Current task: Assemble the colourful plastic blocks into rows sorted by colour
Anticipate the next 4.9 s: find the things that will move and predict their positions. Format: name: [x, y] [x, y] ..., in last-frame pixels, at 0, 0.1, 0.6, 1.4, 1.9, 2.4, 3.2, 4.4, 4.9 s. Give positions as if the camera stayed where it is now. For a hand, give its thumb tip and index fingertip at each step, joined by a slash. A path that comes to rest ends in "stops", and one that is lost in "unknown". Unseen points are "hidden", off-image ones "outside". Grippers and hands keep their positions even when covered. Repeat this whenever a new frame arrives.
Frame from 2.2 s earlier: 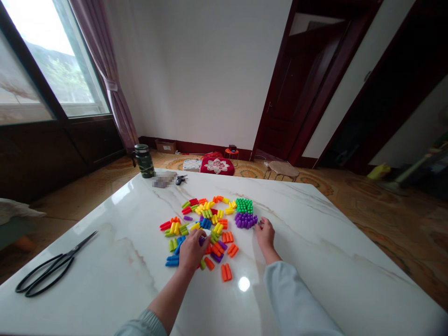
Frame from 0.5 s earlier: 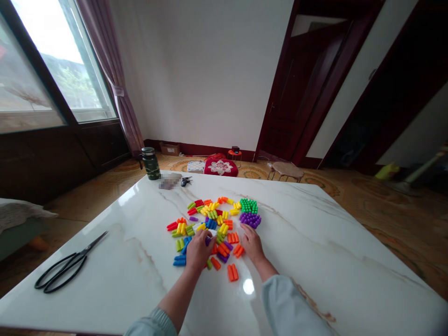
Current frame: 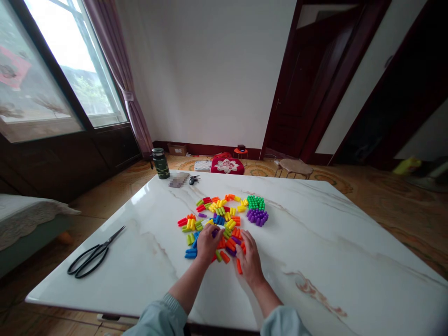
purple plastic block: [215, 232] [213, 228] [236, 235] [252, 233] [263, 232] [255, 222] [255, 222] hidden hidden
left hand: [223, 228]/[221, 231] [220, 222]/[220, 227] [220, 225]/[237, 225] [247, 301]/[258, 272] [238, 275]/[245, 257] [236, 273]/[244, 256] unknown
right hand: [239, 244]/[240, 231] [237, 247]/[239, 231] [239, 245]/[237, 230] [255, 238]/[254, 236] [266, 235]/[265, 232] [258, 232]/[255, 233] [254, 234]/[249, 224] [255, 243]/[248, 232] [255, 243]/[248, 232]

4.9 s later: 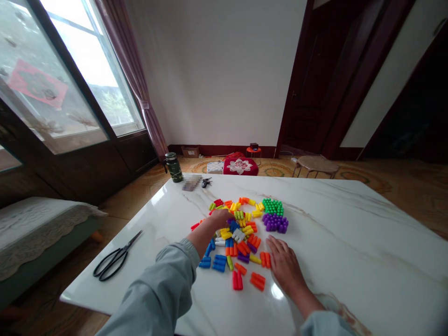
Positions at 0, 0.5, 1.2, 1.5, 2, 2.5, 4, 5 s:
purple plastic block: [243, 259] [243, 259] [243, 259] [246, 256] [244, 246] [238, 231] hidden hidden
left hand: [228, 226]/[235, 220] [228, 224]/[232, 222] [240, 260]/[245, 255] [244, 260]/[247, 252] [241, 251]/[248, 242] [249, 232]/[248, 231] [216, 223]/[214, 221] unknown

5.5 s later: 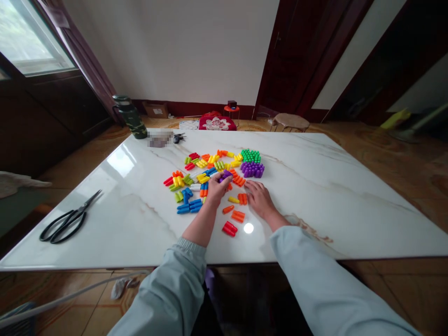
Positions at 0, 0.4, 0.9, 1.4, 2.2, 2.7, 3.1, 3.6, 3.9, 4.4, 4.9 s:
right hand: [248, 193]/[243, 185] [249, 193]/[243, 185] [255, 189]/[247, 178] [251, 186]/[241, 175] [258, 180]/[257, 182] [255, 174]/[265, 164] [257, 172]/[264, 168] [250, 178]/[242, 175] [244, 177]/[239, 174] [264, 170]/[264, 169] [269, 165]/[266, 163]

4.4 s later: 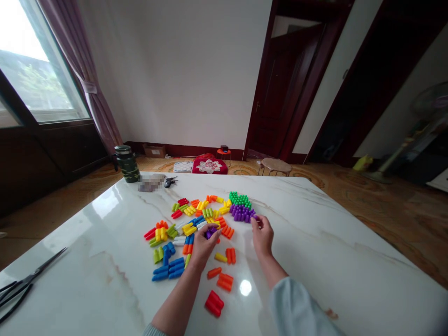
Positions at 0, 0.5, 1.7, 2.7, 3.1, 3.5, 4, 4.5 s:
purple plastic block: [211, 232] [211, 231] [213, 234] [210, 231] [209, 231] [208, 232] [211, 233] [225, 230]
small purple plastic block: [256, 218] [259, 209] hidden hidden hidden hidden hidden hidden
small purple plastic block: hidden hidden [219, 240] [260, 224] [258, 219] [254, 218] [253, 217] hidden
left hand: [221, 230]/[219, 227] [222, 229]/[218, 228] [209, 224]/[217, 224] [218, 227]/[219, 227] [218, 227]/[219, 227] [217, 225]/[219, 228] [207, 224]/[216, 222] [224, 232]/[224, 226]
right hand: [252, 220]/[252, 217] [258, 212]/[255, 209] [214, 243]/[213, 228] [259, 222]/[259, 221] [258, 222]/[257, 218] [255, 223]/[254, 216] [213, 238]/[207, 228] [229, 233]/[230, 229]

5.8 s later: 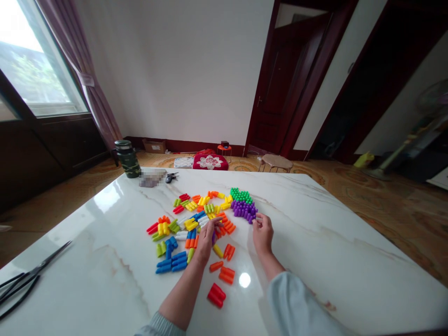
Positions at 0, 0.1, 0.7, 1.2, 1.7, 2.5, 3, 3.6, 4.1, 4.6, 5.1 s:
purple plastic block: [214, 239] [214, 235] [230, 237] [243, 238] [243, 238] [243, 238] [243, 238] [246, 241] [247, 241] [244, 219] [241, 216]
left hand: [213, 219]/[223, 219] [211, 220]/[221, 217] [228, 233]/[231, 227] [225, 234]/[230, 234] stops
right hand: [255, 220]/[254, 214] [241, 223]/[240, 218] [233, 231]/[231, 228] [251, 226]/[250, 222] [255, 217]/[253, 212] [247, 217]/[250, 220] [247, 220]/[246, 224] [247, 232]/[247, 233] [241, 246]/[247, 238] [245, 221]/[245, 217] [243, 226]/[238, 221]

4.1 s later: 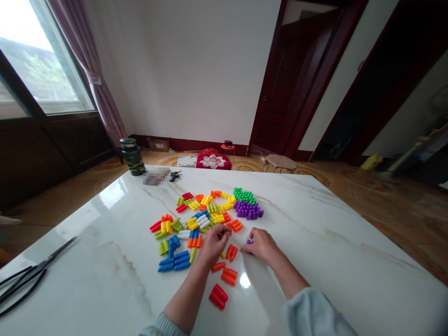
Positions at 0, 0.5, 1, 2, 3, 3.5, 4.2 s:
purple plastic block: [249, 243] [247, 220] [243, 217] hidden hidden hidden hidden
red plastic block: [218, 297] [218, 297] [218, 297] [218, 297] [207, 263] [213, 262] [213, 261]
left hand: [227, 234]/[232, 233] [228, 233]/[232, 233] [227, 233]/[231, 233] [193, 297]/[189, 263] [215, 257]/[207, 239] [212, 256]/[208, 244] [212, 257]/[209, 246]
right hand: [243, 248]/[250, 240] [248, 223]/[248, 219] [246, 227]/[240, 222] [247, 242]/[242, 228] stops

